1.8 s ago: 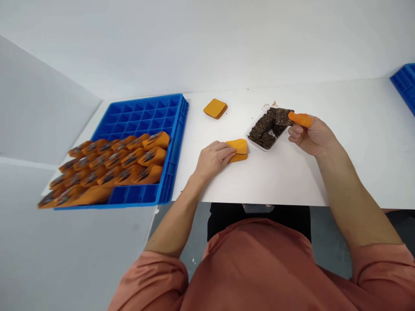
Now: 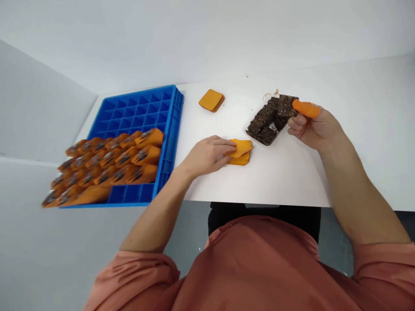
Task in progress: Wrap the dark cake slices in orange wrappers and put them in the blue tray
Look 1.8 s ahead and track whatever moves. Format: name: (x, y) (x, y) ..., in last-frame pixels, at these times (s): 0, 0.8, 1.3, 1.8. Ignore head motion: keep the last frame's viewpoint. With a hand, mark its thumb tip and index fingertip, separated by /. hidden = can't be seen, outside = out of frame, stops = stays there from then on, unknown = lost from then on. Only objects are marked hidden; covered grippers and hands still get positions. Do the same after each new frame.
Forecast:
dark cake slice: (288, 106) (296, 102) (273, 125) (268, 127)
orange wrapper: (239, 148) (258, 124) (258, 130) (257, 130)
left hand: (233, 155)/(237, 153) (258, 129)/(242, 137) (259, 133)/(251, 138) (262, 133)/(261, 134)
right hand: (285, 102)/(306, 113) (295, 102)/(309, 111) (282, 125)/(283, 127) (280, 129)/(276, 122)

